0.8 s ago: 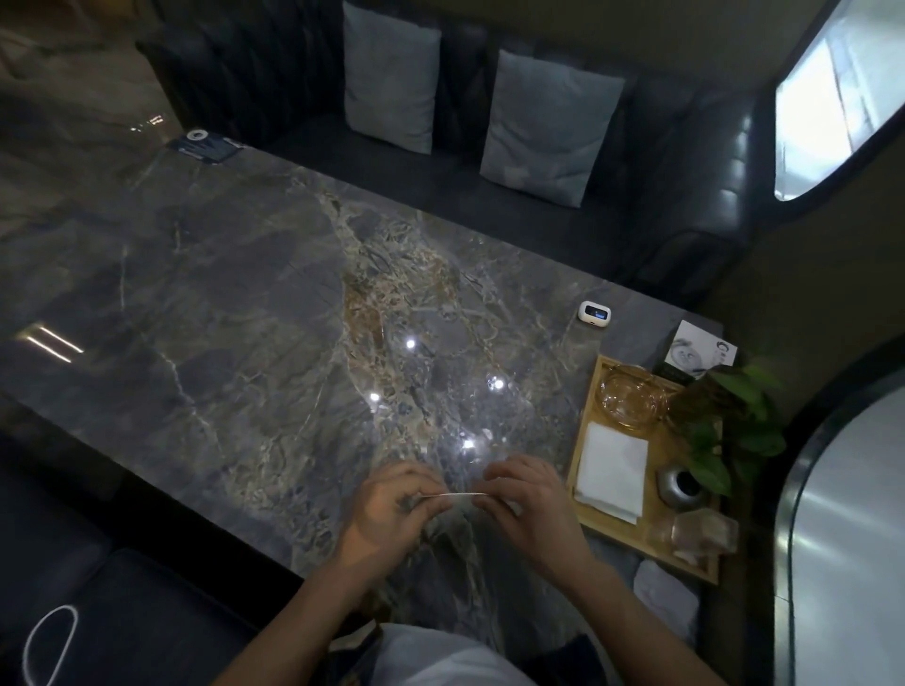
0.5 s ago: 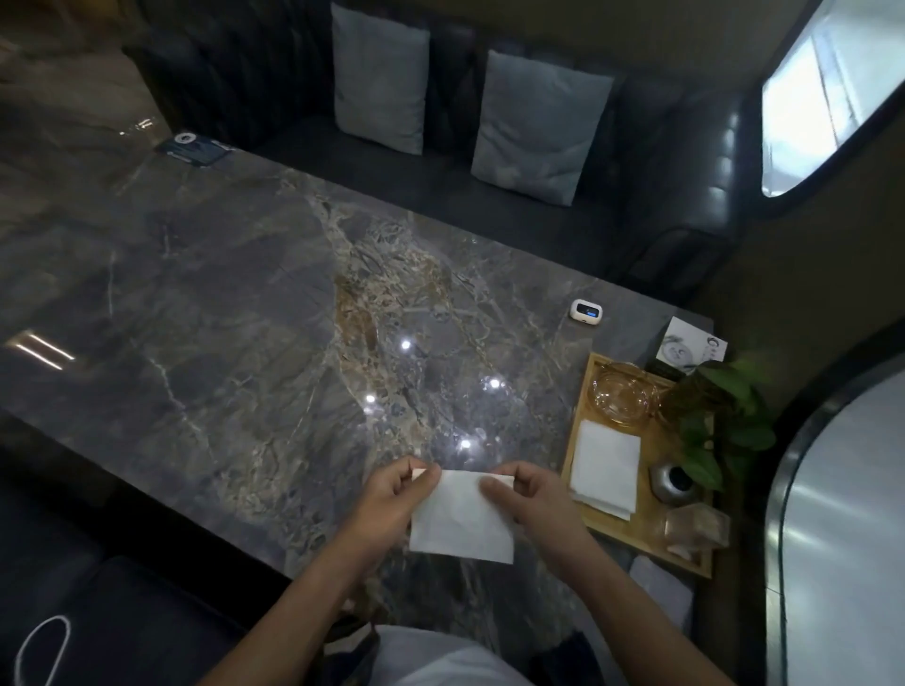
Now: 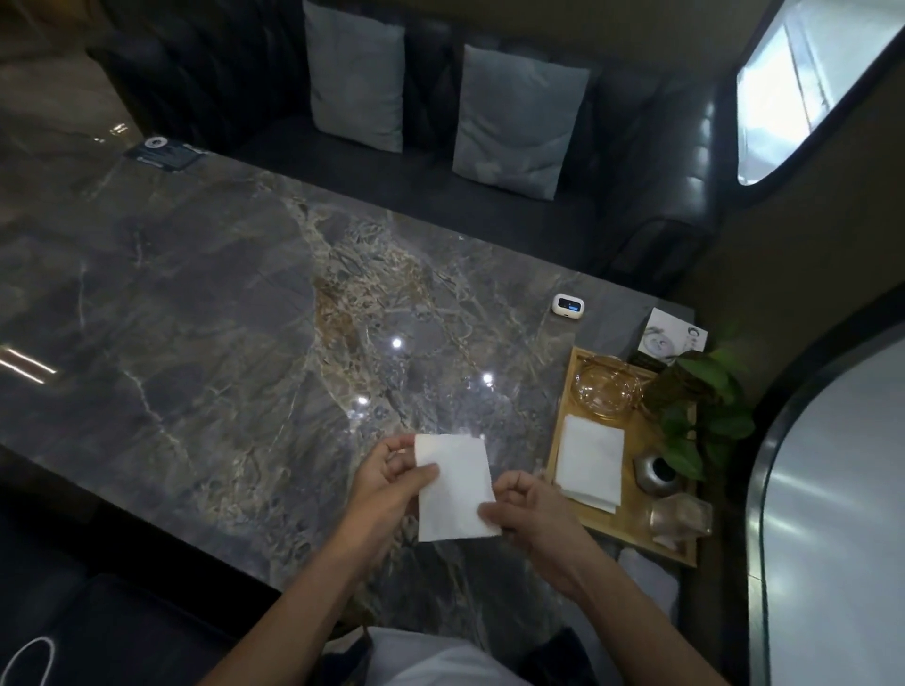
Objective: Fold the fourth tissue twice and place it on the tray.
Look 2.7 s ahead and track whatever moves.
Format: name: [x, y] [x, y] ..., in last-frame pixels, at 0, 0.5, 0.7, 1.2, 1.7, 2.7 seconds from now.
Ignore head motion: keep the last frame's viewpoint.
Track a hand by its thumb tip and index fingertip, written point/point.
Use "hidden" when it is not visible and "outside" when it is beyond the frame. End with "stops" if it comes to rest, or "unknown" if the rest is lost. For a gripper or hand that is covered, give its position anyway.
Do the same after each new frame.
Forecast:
folded white tissue: [455, 487] [502, 501] [530, 500] [587, 481] [598, 456] [591, 455]
left hand: [435, 468]/[423, 443] [483, 485]/[457, 466] [509, 483]/[482, 465] [568, 461]/[541, 443] [577, 460]/[574, 435] [576, 471]/[579, 438]
right hand: [478, 511]/[492, 500] [514, 497]/[521, 494] [545, 494]/[546, 489] [609, 477]/[609, 463] [615, 467]/[623, 435] [595, 479]/[609, 432]

